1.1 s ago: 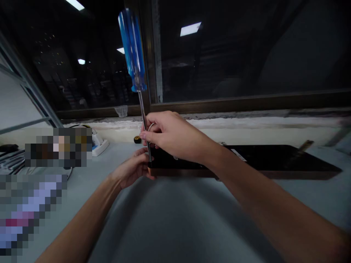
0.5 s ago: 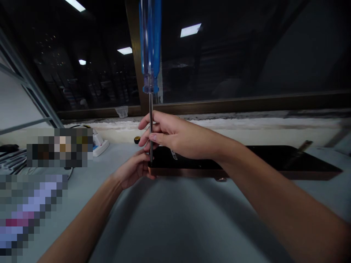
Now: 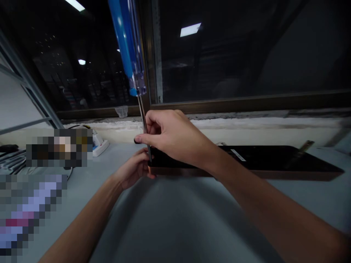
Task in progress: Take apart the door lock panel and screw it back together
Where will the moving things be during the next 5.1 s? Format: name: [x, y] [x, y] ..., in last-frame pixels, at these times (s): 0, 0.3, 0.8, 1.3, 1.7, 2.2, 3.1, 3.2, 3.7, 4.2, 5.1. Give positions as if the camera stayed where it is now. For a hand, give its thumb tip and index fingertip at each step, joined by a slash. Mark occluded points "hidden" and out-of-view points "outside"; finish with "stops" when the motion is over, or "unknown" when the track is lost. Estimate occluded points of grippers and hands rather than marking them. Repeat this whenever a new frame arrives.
blue-handled screwdriver: [137, 85] [156, 85] [143, 85] [143, 85] [153, 85] [146, 86] [149, 84] [149, 84] [158, 86] [148, 85] [139, 88]
right hand: [137, 137]/[149, 138] [149, 137]/[136, 123] [144, 136]/[144, 134] [145, 135]/[142, 131] [145, 131]/[146, 130] [149, 135]/[133, 118] [142, 131]/[152, 123] [143, 128]/[151, 125] [142, 127]/[149, 128] [141, 136]/[151, 136] [141, 138]/[143, 140]

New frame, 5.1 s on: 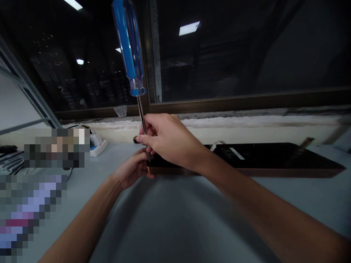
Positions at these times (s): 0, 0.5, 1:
blue-handled screwdriver: [137, 86] [144, 85] [137, 84]

